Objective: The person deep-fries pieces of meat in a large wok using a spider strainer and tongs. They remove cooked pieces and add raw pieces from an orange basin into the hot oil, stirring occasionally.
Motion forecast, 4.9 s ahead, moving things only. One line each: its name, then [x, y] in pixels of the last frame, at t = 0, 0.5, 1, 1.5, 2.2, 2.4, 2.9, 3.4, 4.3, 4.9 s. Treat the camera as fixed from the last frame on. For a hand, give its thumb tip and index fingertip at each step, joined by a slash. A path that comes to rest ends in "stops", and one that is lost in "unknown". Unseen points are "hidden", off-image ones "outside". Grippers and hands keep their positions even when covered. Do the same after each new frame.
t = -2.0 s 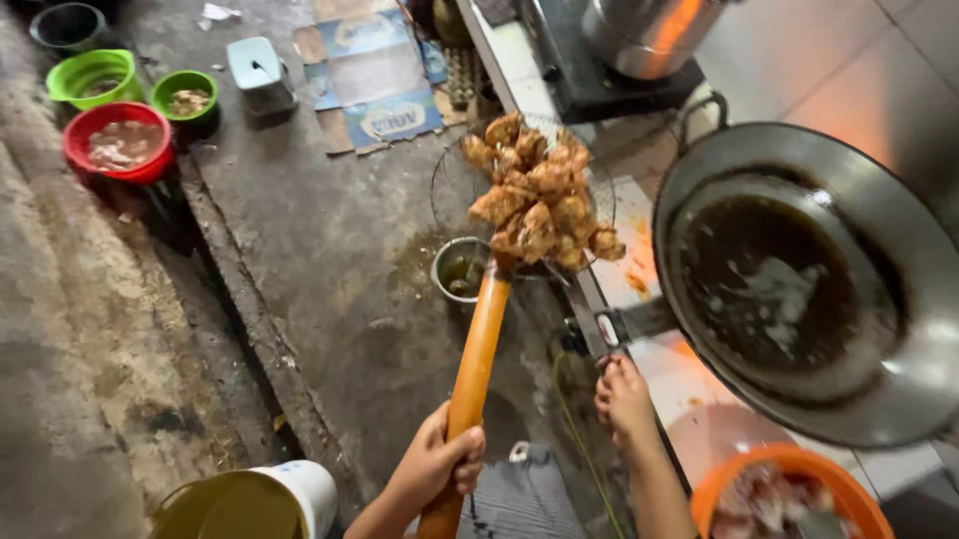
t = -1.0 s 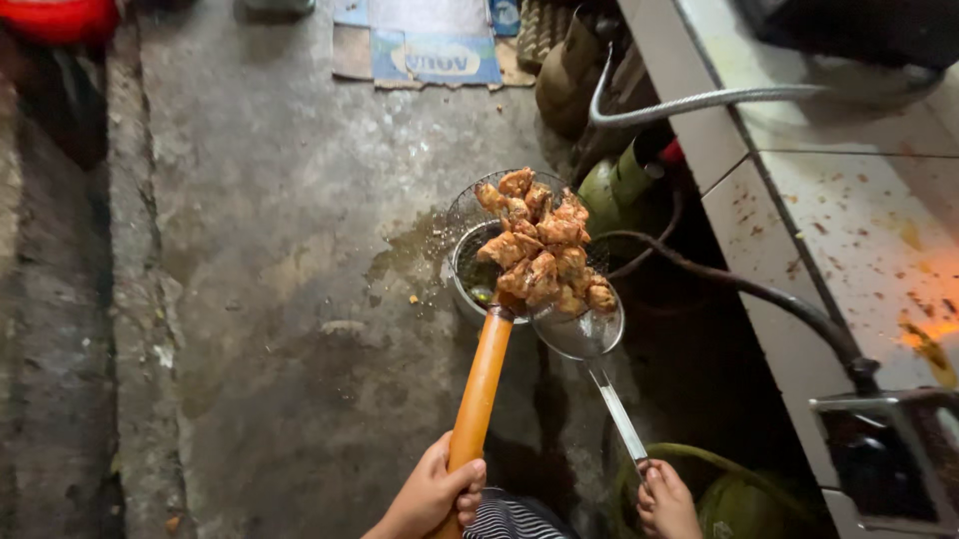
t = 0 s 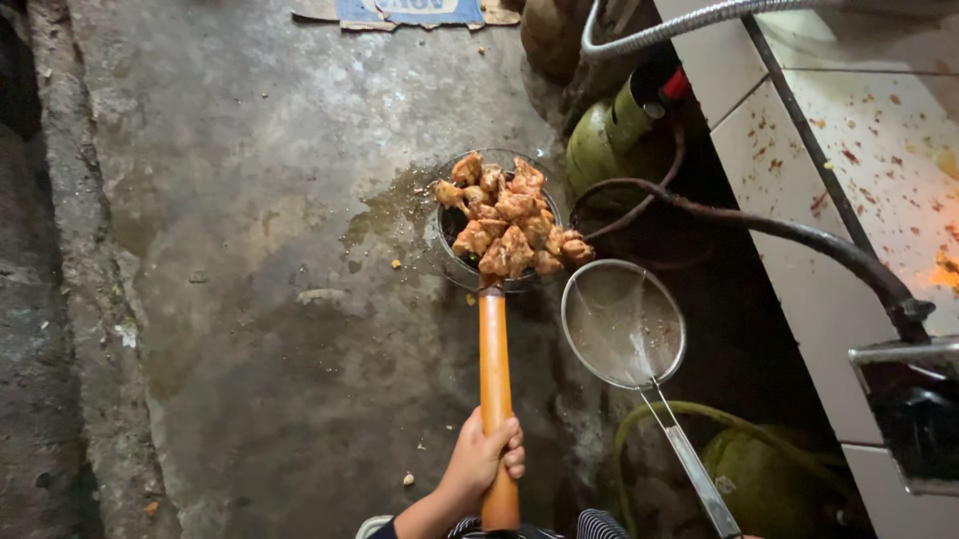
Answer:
wooden-handled spider strainer: [491, 293] [501, 302] [517, 296] [540, 256] stops
batch of fried chicken pieces: [503, 219] [469, 206] [467, 207] [511, 177] stops
metal fine-mesh strainer: [594, 296] [576, 288] [571, 250] [578, 206] [523, 155] [537, 156] [506, 134] hidden hidden hidden
left hand: [514, 420]/[505, 421] [572, 389]/[583, 398] [609, 385]/[613, 390] [558, 393]/[560, 392] [498, 387]/[500, 386] [499, 386]/[500, 387] [480, 419]/[507, 426] unknown

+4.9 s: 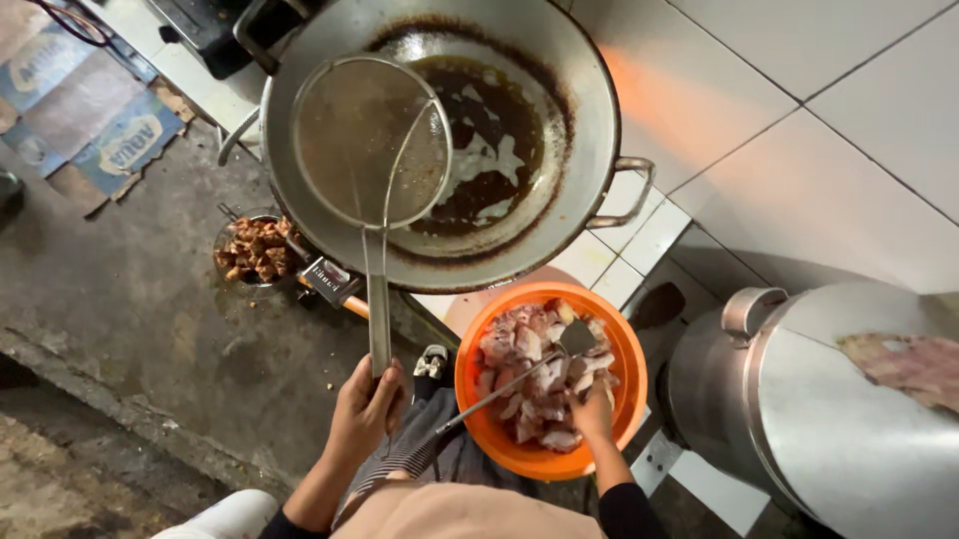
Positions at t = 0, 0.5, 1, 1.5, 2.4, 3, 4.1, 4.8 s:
metal fine-mesh strainer: [372, 156] [406, 166] [353, 146] [447, 154] [520, 136] [441, 99] [448, 156] [412, 176]
raw chicken piece: hidden [565, 317] [469, 250] hidden hidden hidden hidden hidden
raw chicken piece: hidden hidden hidden hidden [541, 403] [500, 243] hidden hidden
left hand: [393, 371]/[400, 373] [394, 365]/[404, 369] [357, 355]/[368, 359] [401, 361]/[412, 363] [449, 337]/[456, 341] [399, 310]/[413, 311] [412, 351]/[420, 355] [425, 368]/[429, 380]
right hand: [567, 385]/[600, 359] [563, 336]/[577, 301] [472, 237]/[469, 238] [607, 361]/[607, 350] [536, 408]/[551, 390] [502, 254]/[513, 235] [592, 345]/[605, 340] [607, 370]/[620, 371]

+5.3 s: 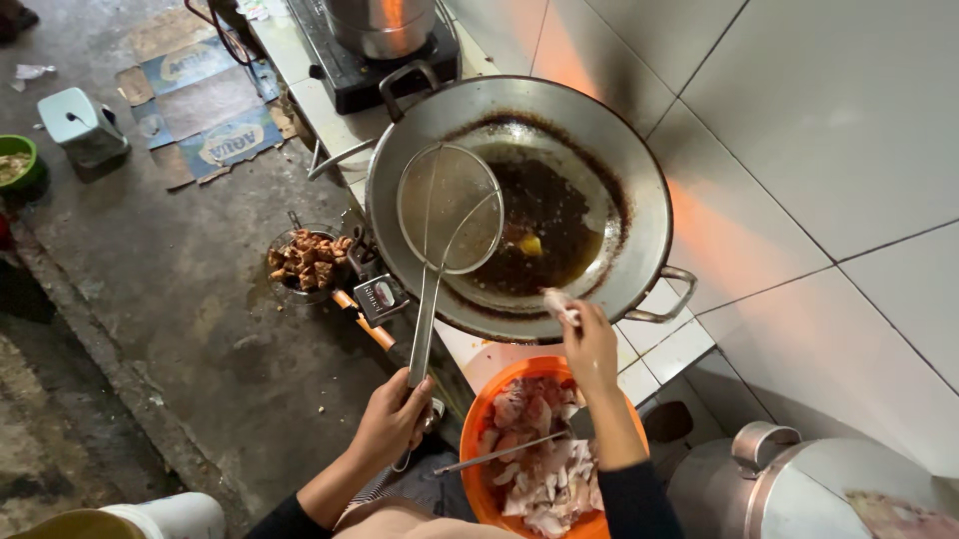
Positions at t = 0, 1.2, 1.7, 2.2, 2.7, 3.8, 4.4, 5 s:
metal fine-mesh strainer: [448, 219] [450, 245] [424, 259] [433, 255] [446, 240] [423, 217] [451, 236] [454, 254]
left hand: [428, 381]/[427, 396] [439, 405]/[436, 422] [423, 421]/[424, 436] [431, 420]/[431, 435] [439, 403]/[435, 418] [393, 382]/[396, 393] [405, 404]/[401, 421] [415, 426]/[416, 435]
right hand: [565, 317]/[571, 306] [520, 454]/[558, 414] [527, 441]/[553, 418] [559, 435]/[584, 441] [599, 398]/[612, 383] [580, 339]/[584, 330] [547, 490]/[591, 464] [548, 499]/[592, 461]

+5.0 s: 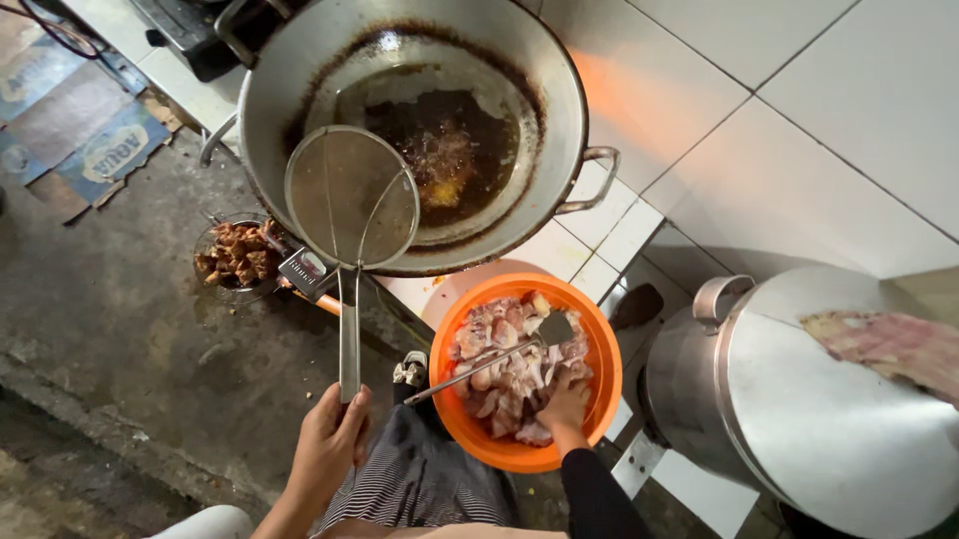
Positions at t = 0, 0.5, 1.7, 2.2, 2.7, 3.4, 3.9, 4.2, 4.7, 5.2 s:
metal fine-mesh strainer: [352, 207] [365, 219] [330, 229] [249, 218] [195, 207] [252, 203] [316, 182] [343, 182] [352, 190] [326, 201]
handful of raw chicken: hidden hidden [566, 349] [493, 240] [397, 245] [473, 235] hidden hidden hidden hidden
left hand: [363, 395]/[369, 403] [382, 402]/[387, 417] [381, 396]/[385, 407] [321, 380]/[327, 393] [270, 374]/[279, 386] [294, 373]/[298, 387] [314, 368]/[321, 376] [328, 362]/[325, 381] [333, 382]/[332, 396] [331, 384]/[330, 402]
right hand: [537, 413]/[571, 366] [545, 403]/[583, 365] [557, 341]/[563, 332] [483, 243]/[487, 221] [408, 259]/[393, 242] [481, 252]/[482, 231] [504, 257]/[505, 237] [570, 333]/[584, 323] [529, 374]/[563, 378] [540, 379]/[558, 367]

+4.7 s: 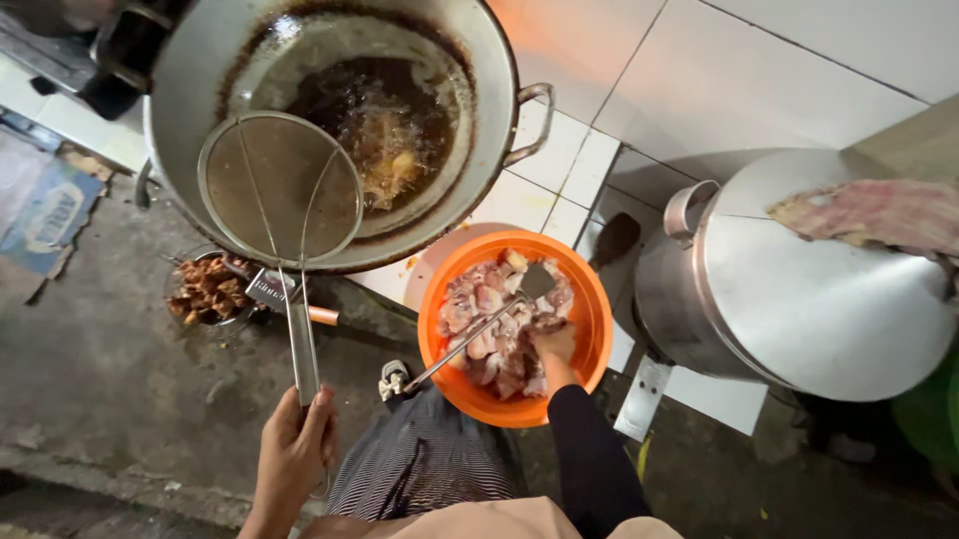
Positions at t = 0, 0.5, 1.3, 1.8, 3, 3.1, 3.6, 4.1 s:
metal fine-mesh strainer: [282, 201] [258, 219] [219, 239] [223, 227] [180, 237] [178, 239] [169, 240] [175, 232]
long metal spatula: [482, 328] [482, 328] [482, 328] [492, 321] [429, 252] [420, 243] [393, 198] [407, 171]
raw chicken piece: hidden [547, 326] [437, 208] [404, 190] [404, 190] hidden hidden hidden
left hand: [325, 393]/[329, 407] [323, 396]/[329, 413] [298, 401]/[309, 407] [296, 390]/[307, 396] [270, 395]/[281, 403] [268, 396]/[278, 402] [254, 391]/[266, 395] [260, 385]/[270, 392]
right hand: [528, 326]/[562, 320] [537, 329]/[552, 312] [445, 206]/[442, 193] [461, 339]/[463, 356] [470, 277]/[473, 261] [462, 281]/[462, 258] [433, 223]/[429, 215] [450, 209]/[452, 199]

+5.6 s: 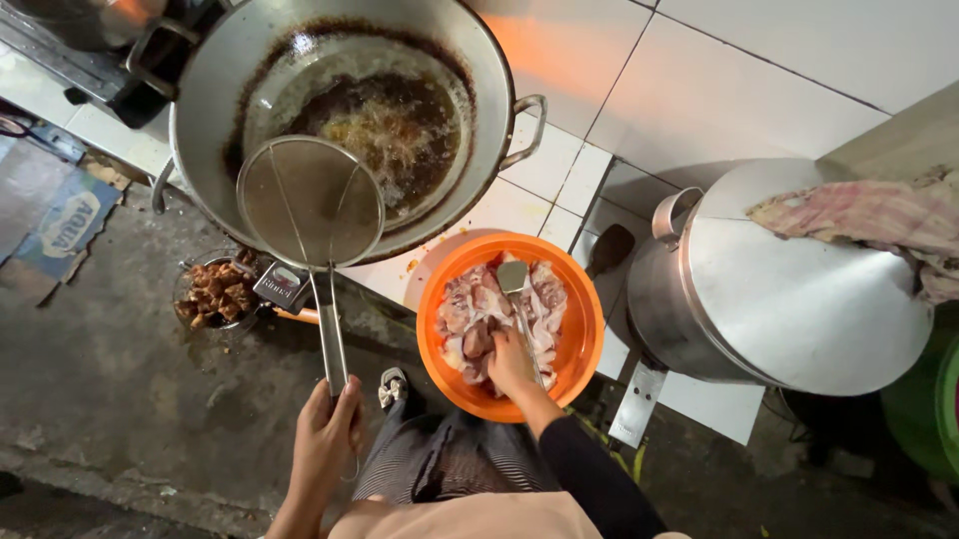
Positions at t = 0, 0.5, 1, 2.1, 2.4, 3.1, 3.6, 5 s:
metal fine-mesh strainer: [312, 213] [284, 191] [291, 83] [310, 85] [342, 99] [346, 102] [292, 79] [400, 109]
raw chicken piece: [478, 340] [463, 341] [465, 338] [333, 211] hidden hidden hidden hidden
left hand: [355, 383]/[355, 401] [317, 371]/[318, 390] [274, 269]/[281, 278] [259, 246]/[263, 259] [286, 258]/[291, 271] [306, 270]/[311, 285] [275, 249]/[275, 267] [354, 268]/[354, 275]
right hand: [495, 352]/[494, 331] [467, 348]/[474, 329] [470, 337]/[476, 333] [413, 301]/[421, 287] [491, 359]/[496, 359] [479, 351]/[494, 351] [467, 328]/[474, 332] [506, 368]/[515, 364]

